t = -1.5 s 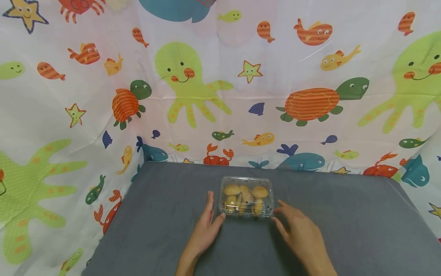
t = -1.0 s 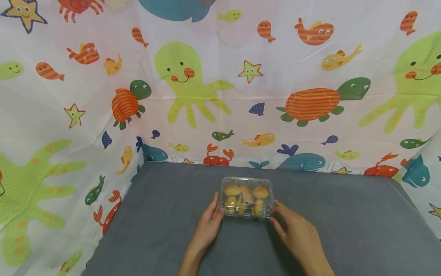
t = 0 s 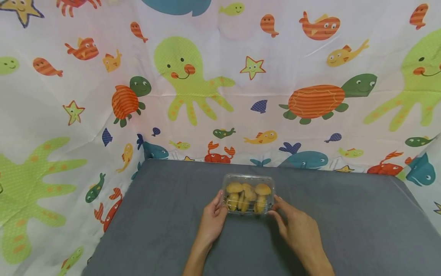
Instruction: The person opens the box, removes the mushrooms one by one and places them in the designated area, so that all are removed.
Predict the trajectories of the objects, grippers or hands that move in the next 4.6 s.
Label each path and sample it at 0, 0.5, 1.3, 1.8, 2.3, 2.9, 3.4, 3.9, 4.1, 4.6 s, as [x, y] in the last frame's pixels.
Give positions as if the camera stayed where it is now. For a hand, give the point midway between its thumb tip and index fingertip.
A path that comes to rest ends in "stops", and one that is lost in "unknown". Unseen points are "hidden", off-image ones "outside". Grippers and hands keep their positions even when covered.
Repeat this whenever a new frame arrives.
right hand: [271, 207] [274, 202] [280, 185] [281, 175] [281, 167] [278, 167] [277, 170] [275, 172] stops

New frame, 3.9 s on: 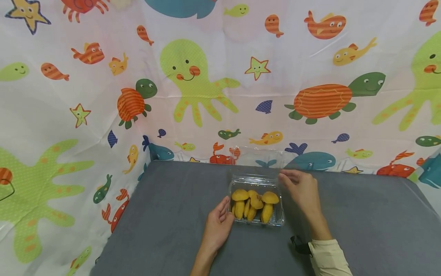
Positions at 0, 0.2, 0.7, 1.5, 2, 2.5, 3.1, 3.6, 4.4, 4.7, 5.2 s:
right hand: [281, 173] [281, 174] [281, 175] [280, 179] [280, 181] [280, 181] [284, 182] [286, 186] [282, 199] [277, 202] [271, 203]

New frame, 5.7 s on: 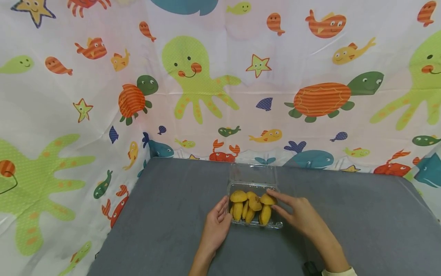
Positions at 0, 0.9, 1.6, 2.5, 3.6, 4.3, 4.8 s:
yellow mushroom with domed cap: [266, 207] [274, 204] [282, 199] [294, 190] [288, 189] [289, 191] [288, 193]
right hand: [271, 198] [275, 193] [284, 189] [298, 181] [292, 180] [291, 182] [290, 183]

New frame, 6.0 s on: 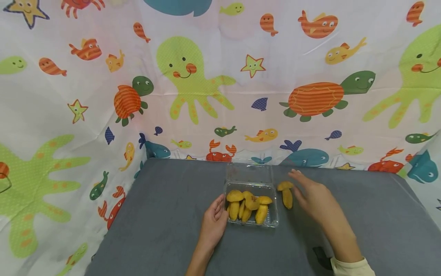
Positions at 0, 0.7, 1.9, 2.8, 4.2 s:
yellow mushroom with brown-spotted cap: [249, 208] [249, 208] [249, 208] [248, 207] [259, 207]
right hand: [291, 181] [284, 192] [250, 202] [252, 201] [261, 195]

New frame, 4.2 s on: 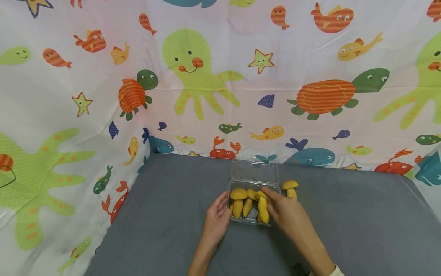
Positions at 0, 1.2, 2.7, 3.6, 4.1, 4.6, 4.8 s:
yellow mushroom with brown-spotted cap: [263, 206] [288, 194] [316, 192] [314, 192] stops
right hand: [266, 194] [294, 182] [320, 181] [318, 181] [316, 183] stops

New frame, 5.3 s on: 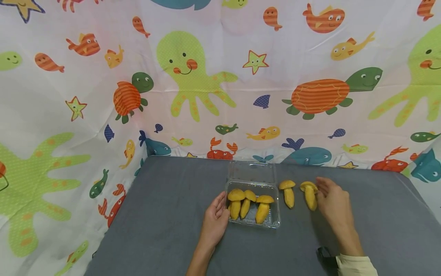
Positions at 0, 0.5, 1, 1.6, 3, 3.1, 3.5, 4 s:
right hand: [318, 183] [319, 179] [306, 178] [274, 185] [249, 193] [248, 193] [244, 194] [241, 195]

